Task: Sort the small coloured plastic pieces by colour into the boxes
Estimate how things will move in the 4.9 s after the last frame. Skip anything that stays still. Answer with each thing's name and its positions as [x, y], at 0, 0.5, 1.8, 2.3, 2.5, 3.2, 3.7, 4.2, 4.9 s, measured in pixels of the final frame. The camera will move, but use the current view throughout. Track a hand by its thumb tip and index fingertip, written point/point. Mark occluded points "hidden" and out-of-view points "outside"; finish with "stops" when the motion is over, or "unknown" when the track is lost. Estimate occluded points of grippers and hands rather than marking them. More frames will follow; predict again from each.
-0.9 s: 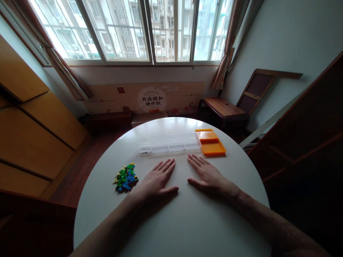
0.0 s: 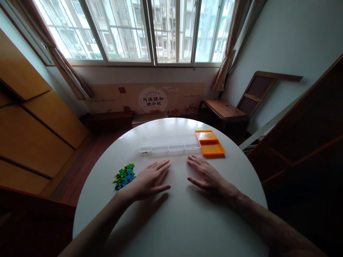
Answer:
pile of small coloured plastic pieces: [125, 176] [125, 176] [176, 171] [173, 171] stops
left hand: [169, 187]/[173, 164] [120, 190]/[119, 161] [183, 181]/[182, 158] [174, 175]/[175, 155] [168, 167]/[170, 157] [170, 176]/[174, 159] [170, 181]/[172, 165] [170, 174]/[169, 166] [170, 177]/[170, 169]

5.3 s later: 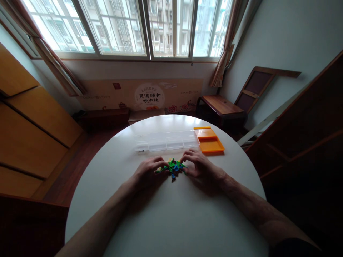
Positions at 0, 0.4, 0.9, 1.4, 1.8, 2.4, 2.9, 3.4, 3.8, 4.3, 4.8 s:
left hand: [168, 172]/[168, 170] [166, 169]/[167, 170] [171, 173]/[171, 170] [169, 171]/[170, 171] [169, 169]/[167, 170] [167, 167]/[167, 167] [158, 173]/[158, 168] [161, 173]/[161, 173] [166, 170]/[166, 169] [173, 168]/[173, 169] [174, 169]/[173, 169]
right hand: [185, 169]/[182, 165] [183, 171]/[183, 168] [184, 169]/[182, 168] [184, 170]/[182, 169] [183, 169]/[182, 168] [183, 163]/[184, 162] [186, 158]/[184, 158] [185, 163]/[183, 162] [184, 162]/[184, 161] [178, 168]/[178, 167] [176, 170]/[177, 167]

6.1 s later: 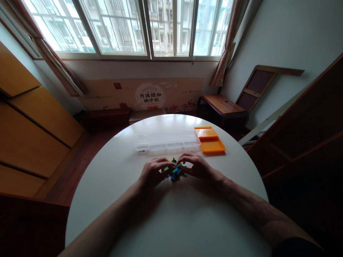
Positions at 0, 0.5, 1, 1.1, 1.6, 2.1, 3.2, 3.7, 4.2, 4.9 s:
small dark blue plastic piece: [177, 163] [205, 141] [205, 146] stops
small blue plastic piece: hidden hidden hidden hidden hidden [178, 167] [201, 142] [207, 141] [206, 143] [204, 145]
left hand: [173, 169]/[175, 167] [169, 178]/[170, 178] [170, 176]/[171, 178] [171, 178]/[173, 177] [172, 174]/[174, 175] [174, 170]/[173, 170] [171, 170]/[171, 169] stops
right hand: [178, 168]/[178, 166] [206, 142]/[208, 143] [206, 144]/[207, 145] [205, 143]/[206, 145] [189, 155]/[189, 158] [179, 171]/[180, 169] [203, 143]/[203, 144] [208, 143]/[208, 144] [208, 143]/[207, 144] [188, 168]/[185, 167]

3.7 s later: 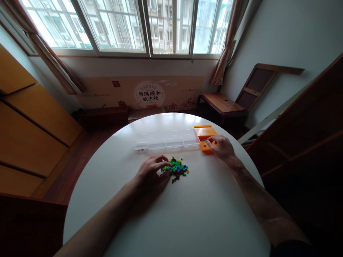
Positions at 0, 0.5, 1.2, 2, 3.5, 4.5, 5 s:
small blue plastic piece: hidden hidden hidden [187, 157] [213, 143] stops
small blue plastic piece: hidden hidden hidden hidden hidden [180, 165] [199, 142]
right hand: [208, 142]/[208, 143] [207, 142]/[207, 143] [187, 167]/[184, 166] [189, 157]/[189, 158] [179, 170]/[176, 168] [182, 167]/[180, 168] [199, 145]/[199, 143]

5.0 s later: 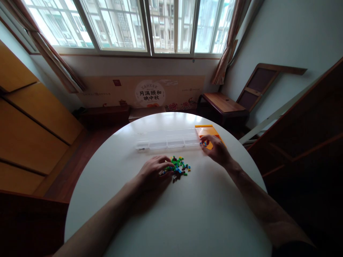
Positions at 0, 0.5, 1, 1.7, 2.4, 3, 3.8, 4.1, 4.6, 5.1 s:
small blue plastic piece: hidden hidden [181, 170] [196, 145] hidden hidden hidden hidden hidden hidden
small light blue plastic piece: hidden hidden hidden [189, 167] [189, 167] [189, 166] [208, 140] hidden hidden hidden
small blue plastic piece: hidden hidden hidden hidden hidden hidden hidden hidden [186, 164] [193, 151]
left hand: [172, 172]/[174, 168] [172, 172]/[174, 169] [173, 171]/[175, 169] [171, 172]/[171, 170] [168, 172]/[169, 169] [163, 174]/[163, 172] [164, 174]/[164, 173] [165, 172]/[165, 172] [166, 171]/[167, 172] [167, 167]/[166, 168]
right hand: [202, 144]/[201, 142] [207, 140]/[205, 139] [182, 176]/[181, 171] [198, 147]/[196, 147] [196, 160]/[194, 160] [190, 167]/[189, 169] [209, 140]/[208, 140] [199, 147]/[198, 148] [187, 165]/[185, 166] [195, 151]/[195, 152]

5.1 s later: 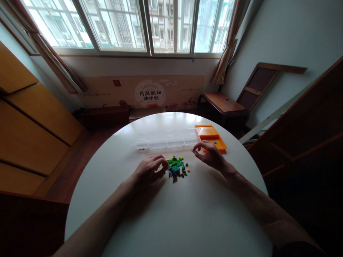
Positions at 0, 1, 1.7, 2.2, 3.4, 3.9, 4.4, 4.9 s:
small blue plastic piece: hidden hidden [177, 167] [201, 143] hidden hidden hidden hidden
small blue plastic piece: hidden hidden hidden hidden [178, 168] [186, 155] [207, 141] hidden
left hand: [166, 167]/[166, 168] [166, 164]/[166, 166] [175, 168]/[174, 170] [168, 174]/[167, 172] [178, 171]/[177, 171] [174, 169]/[174, 168] [167, 168]/[167, 168] [167, 170]/[168, 169]
right hand: [195, 151]/[195, 152] [202, 142]/[202, 144] [179, 169]/[179, 168] [201, 143]/[201, 144] [180, 172]/[177, 167] [188, 157]/[187, 157] [207, 140]/[209, 142] [183, 170]/[181, 170]

